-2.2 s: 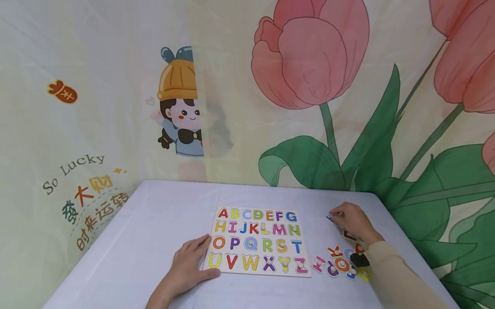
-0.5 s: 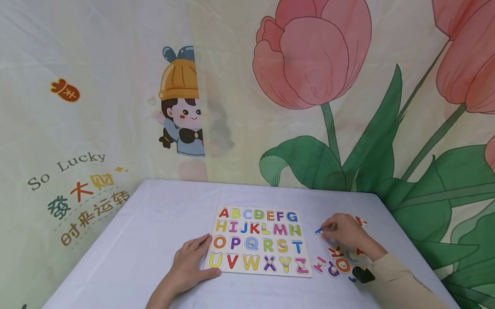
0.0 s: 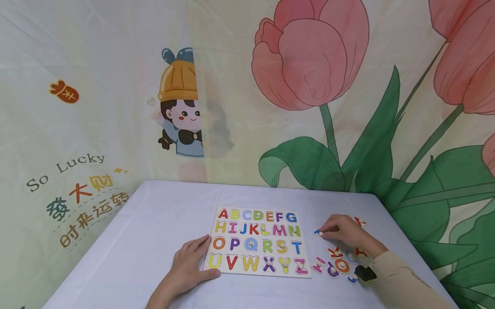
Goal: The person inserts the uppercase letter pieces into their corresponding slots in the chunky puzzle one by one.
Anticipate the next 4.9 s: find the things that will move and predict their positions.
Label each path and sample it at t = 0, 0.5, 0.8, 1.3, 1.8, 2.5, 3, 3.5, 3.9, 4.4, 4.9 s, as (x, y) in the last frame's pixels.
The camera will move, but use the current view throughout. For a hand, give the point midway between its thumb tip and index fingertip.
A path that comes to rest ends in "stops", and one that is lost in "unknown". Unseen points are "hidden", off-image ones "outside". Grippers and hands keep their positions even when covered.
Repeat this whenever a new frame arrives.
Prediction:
blue letter T piece: (319, 232) (313, 234) (304, 241) (297, 246) stops
pink letter I piece: (319, 265) (319, 265) (319, 265) (319, 265) (319, 265) (319, 265) (319, 265) (319, 265) (319, 266) (308, 259) (271, 241)
right hand: (319, 236) (314, 237) (305, 242) (298, 248) (295, 249) (295, 250) (305, 251) (315, 267) (316, 268) (304, 262) (267, 244)

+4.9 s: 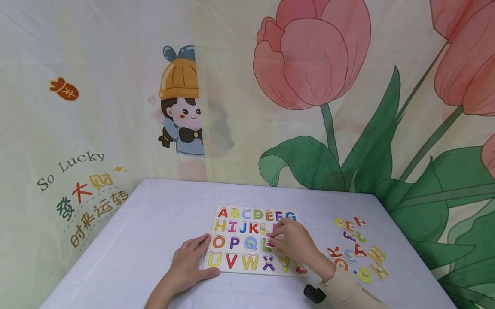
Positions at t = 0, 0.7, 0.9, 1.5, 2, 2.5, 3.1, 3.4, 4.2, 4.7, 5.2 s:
pink letter I piece: (271, 240) (239, 228) (234, 227) stops
right hand: (267, 243) (235, 228) (232, 226) (228, 227) (228, 226) (258, 233) (326, 244) (335, 256) (332, 255) (327, 247) (325, 249)

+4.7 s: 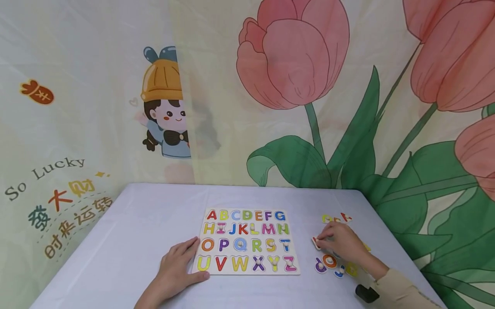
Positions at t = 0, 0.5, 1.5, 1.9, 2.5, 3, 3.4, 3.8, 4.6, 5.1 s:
red letter K piece: (318, 243) (317, 244) (313, 243) (294, 235) (265, 228) (250, 228) (243, 229) stops
right hand: (315, 245) (314, 246) (311, 243) (292, 235) (261, 229) (245, 227) (239, 227) (237, 228) (240, 228) (294, 225)

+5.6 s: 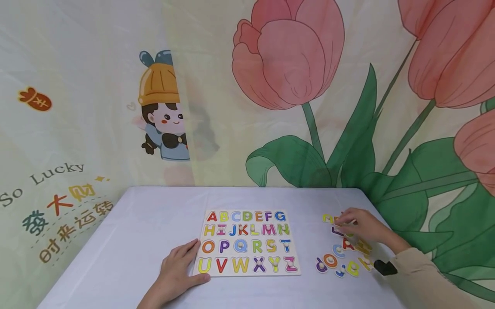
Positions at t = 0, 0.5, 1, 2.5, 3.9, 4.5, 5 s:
purple letter F piece: (337, 231) (336, 230) (336, 231) (269, 215) stops
right hand: (336, 228) (336, 231) (334, 231) (268, 215) (267, 216) (301, 215) (318, 260)

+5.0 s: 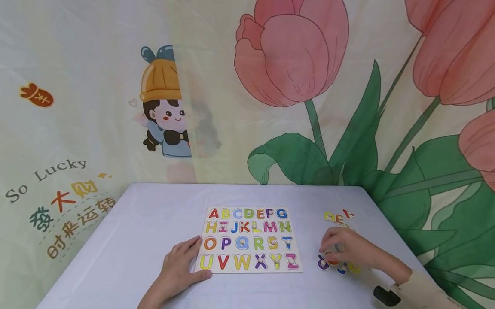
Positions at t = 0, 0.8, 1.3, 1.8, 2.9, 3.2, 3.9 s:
purple letter P piece: (323, 264) (319, 262) (311, 253) (311, 254) (313, 254) (313, 252) (291, 248)
right hand: (320, 258) (317, 264) (310, 256) (309, 257) (309, 256) (309, 253) (290, 248)

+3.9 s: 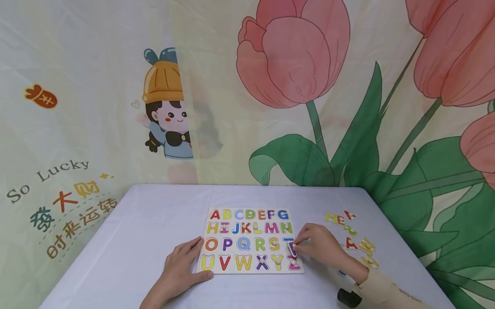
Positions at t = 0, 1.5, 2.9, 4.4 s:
purple letter P piece: (292, 249) (225, 244) stops
right hand: (291, 249) (225, 243) (250, 240) (328, 262)

